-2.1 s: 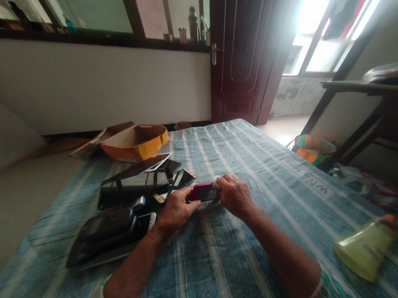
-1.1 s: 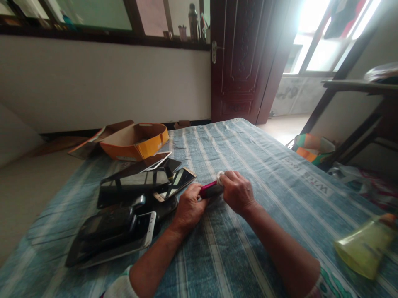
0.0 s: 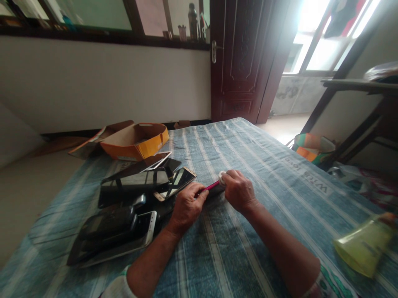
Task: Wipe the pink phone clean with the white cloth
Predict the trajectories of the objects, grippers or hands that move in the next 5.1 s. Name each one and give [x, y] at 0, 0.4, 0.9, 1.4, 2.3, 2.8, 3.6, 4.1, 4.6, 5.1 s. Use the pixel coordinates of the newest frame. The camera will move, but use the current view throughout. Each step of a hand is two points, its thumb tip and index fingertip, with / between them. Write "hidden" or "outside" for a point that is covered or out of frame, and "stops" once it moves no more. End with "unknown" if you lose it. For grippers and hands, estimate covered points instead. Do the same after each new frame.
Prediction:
white cloth: [221, 176] [211, 182] [217, 177] [224, 176] [230, 174] [228, 173] [227, 173] [229, 177] [230, 176] [228, 173]
right hand: [227, 180]/[223, 184] [214, 186]/[212, 191] [222, 181]/[217, 185] [231, 180]/[223, 180] [232, 178]/[227, 179] [233, 179]/[224, 176] [230, 177]/[225, 180] [233, 182]/[228, 185] [233, 181]/[230, 185] [231, 177]/[229, 181]

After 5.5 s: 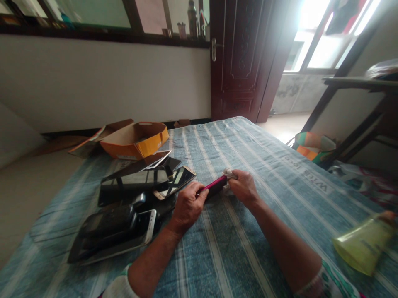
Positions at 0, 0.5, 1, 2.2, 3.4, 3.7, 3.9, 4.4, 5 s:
pink phone: [215, 185] [214, 185] [213, 185] [211, 187] [204, 193] [206, 190] [206, 191] [209, 188] [208, 187]
white cloth: [228, 174] [228, 175] [226, 173] [224, 174] [208, 183] [211, 179] [210, 179] [215, 177] [214, 176]
right hand: [232, 179]/[228, 183] [232, 181]/[229, 184] [231, 177]/[228, 182] [229, 179]/[223, 178] [211, 189]/[206, 190] [216, 184]/[212, 185] [213, 187]/[210, 188] [218, 182]/[216, 184] [219, 180]/[216, 182]

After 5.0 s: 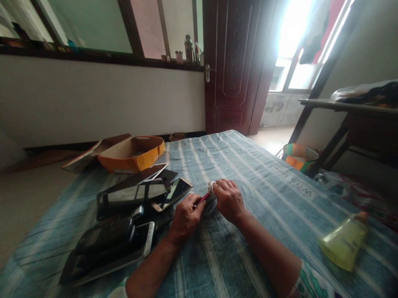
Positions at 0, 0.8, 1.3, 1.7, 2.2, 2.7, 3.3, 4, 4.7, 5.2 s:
pink phone: [206, 198] [208, 197] [205, 200] [204, 201] [206, 198] [208, 197] [211, 199] [212, 202] stops
white cloth: [211, 186] [215, 186] [210, 189] [207, 192] [211, 188] [217, 186] [216, 188] [219, 189] [219, 190] [217, 195]
left hand: [205, 200]/[205, 203] [205, 202]/[205, 205] [205, 201]/[205, 204] [204, 201]/[204, 205] [204, 201]/[205, 204] [205, 201]/[205, 205] [207, 204]/[208, 206] [210, 207]/[209, 208] [211, 208]/[211, 209] [211, 209]/[213, 209]
right hand: [216, 191]/[213, 193] [219, 188]/[216, 191] [214, 193]/[210, 194] [210, 198]/[206, 197] [213, 194]/[211, 194] [222, 187]/[217, 189] [220, 189]/[215, 191] [223, 188]/[220, 193] [224, 190]/[221, 196] [222, 195]/[219, 202]

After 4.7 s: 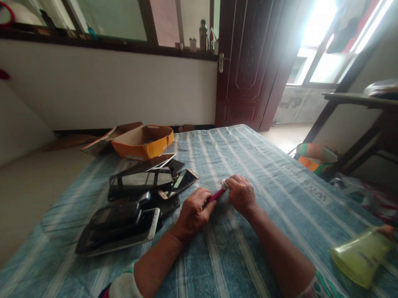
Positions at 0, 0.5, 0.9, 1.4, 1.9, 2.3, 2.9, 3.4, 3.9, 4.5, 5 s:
pink phone: [216, 195] [216, 197] [210, 194] [209, 194] [216, 187] [216, 187] [213, 190] [214, 191] [211, 196] stops
white cloth: [225, 184] [222, 188] [215, 187] [212, 184] [227, 181] [228, 180] [220, 182] [219, 179] [213, 184] [213, 183] [216, 183]
left hand: [214, 200]/[215, 201] [215, 201]/[217, 202] [210, 194]/[211, 197] [208, 191]/[210, 194] [209, 191]/[209, 195] [209, 190]/[210, 193] [211, 191]/[212, 194] [211, 191]/[212, 193] [210, 191]/[211, 197] [209, 191]/[211, 197] [211, 193]/[213, 195]
right hand: [230, 184]/[226, 189] [227, 189]/[223, 195] [217, 190]/[213, 189] [217, 191]/[211, 185] [235, 185]/[225, 178] [234, 188]/[223, 179] [227, 190]/[216, 185] [229, 186]/[219, 176] [218, 190]/[211, 184] [216, 192]/[210, 187] [220, 187]/[214, 183]

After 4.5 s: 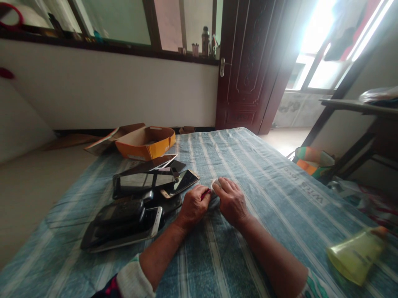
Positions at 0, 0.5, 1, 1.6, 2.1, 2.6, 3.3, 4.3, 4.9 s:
pink phone: [211, 195] [211, 194] [213, 195] [204, 198] [208, 198] [201, 204] [202, 203] [202, 194] [198, 195]
white cloth: [215, 184] [217, 183] [220, 183] [210, 189] [217, 184] [205, 193] [207, 193] [207, 189] [212, 190]
left hand: [210, 191]/[212, 197] [213, 193]/[214, 195] [213, 197]/[215, 196] [210, 199]/[211, 202] [208, 202]/[211, 199] [203, 204]/[206, 207] [204, 205]/[207, 206] [201, 196]/[205, 191] [193, 196]/[196, 195]
right hand: [218, 192]/[211, 187] [221, 188]/[215, 183] [225, 188]/[217, 181] [217, 195]/[208, 190] [223, 189]/[215, 184] [209, 200]/[202, 195] [212, 199]/[204, 195] [218, 195]/[205, 186] [220, 195]/[209, 186]

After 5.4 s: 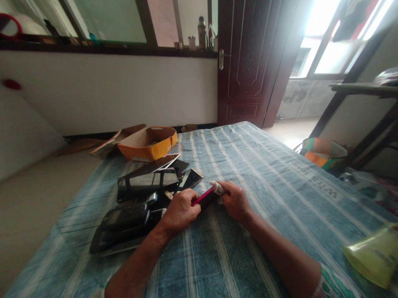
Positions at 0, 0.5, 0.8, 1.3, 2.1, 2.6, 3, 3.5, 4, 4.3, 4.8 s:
pink phone: [205, 198] [212, 189] [212, 187] [213, 185] [206, 190] [204, 190] [204, 191] [207, 188] [210, 190] [216, 196] [217, 200]
white cloth: [218, 189] [218, 188] [219, 187] [219, 177] [215, 181] [213, 192] [214, 189] [212, 183] [220, 187] [222, 187] [219, 188]
left hand: [195, 205]/[199, 208] [211, 189]/[211, 196] [213, 186]/[214, 191] [215, 183]/[218, 180] [205, 190]/[207, 186] [203, 190]/[205, 185] [204, 190]/[206, 187] [210, 188]/[210, 184] [211, 186]/[212, 185] [212, 189]/[215, 190] [210, 192]/[213, 194]
right hand: [225, 194]/[212, 185] [226, 193]/[215, 190] [228, 191]/[217, 187] [227, 182]/[215, 174] [222, 190]/[211, 176] [219, 199]/[206, 197] [218, 196]/[206, 189] [218, 190]/[210, 175] [226, 191]/[217, 187] [229, 192]/[220, 188] [222, 200]/[216, 193]

